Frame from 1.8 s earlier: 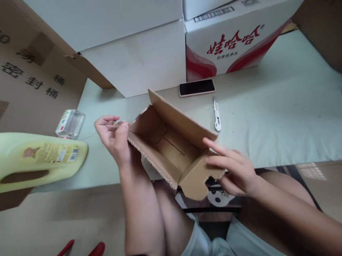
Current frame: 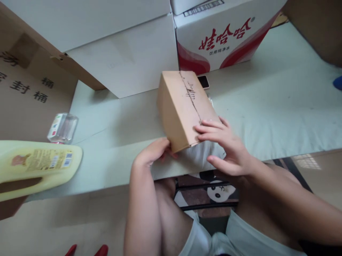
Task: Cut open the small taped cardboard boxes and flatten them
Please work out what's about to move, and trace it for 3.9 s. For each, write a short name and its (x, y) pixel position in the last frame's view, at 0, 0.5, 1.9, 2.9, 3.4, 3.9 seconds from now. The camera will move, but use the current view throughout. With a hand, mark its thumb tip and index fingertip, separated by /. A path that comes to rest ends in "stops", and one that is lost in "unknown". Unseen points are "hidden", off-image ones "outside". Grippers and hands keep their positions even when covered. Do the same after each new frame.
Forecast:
small brown cardboard box: (184, 110) (165, 124) (168, 115) (170, 116) (163, 121) (169, 123)
white utility knife: (211, 113) (211, 113) (206, 134) (217, 144) (227, 116) (225, 119)
left hand: (172, 142)/(173, 148) (147, 128)/(146, 113) (157, 123)/(158, 112) (159, 124)/(162, 112) (135, 128)/(143, 116) (141, 129)/(141, 120)
right hand: (206, 156)/(197, 138) (202, 149)/(193, 135) (222, 140)/(221, 135) (220, 155)/(230, 169) (216, 134)/(216, 130) (199, 148)/(198, 126)

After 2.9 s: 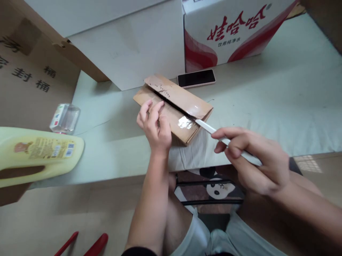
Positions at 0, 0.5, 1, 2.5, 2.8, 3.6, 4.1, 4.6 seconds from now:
small brown cardboard box: (174, 108) (166, 114) (172, 116) (181, 125) (173, 99) (262, 30) outside outside
white utility knife: (222, 138) (232, 112) (230, 115) stops
left hand: (162, 117)/(165, 104) (137, 120)/(145, 109) (144, 121)/(143, 112) (135, 116)/(142, 115) (120, 117)/(132, 112) (123, 120)/(130, 125) (118, 123)/(123, 128) (119, 126)/(125, 131)
right hand: (226, 149)/(236, 163) (220, 129)/(220, 125) (202, 143)/(202, 121) (233, 114)/(231, 112) (223, 122)/(223, 115) unknown

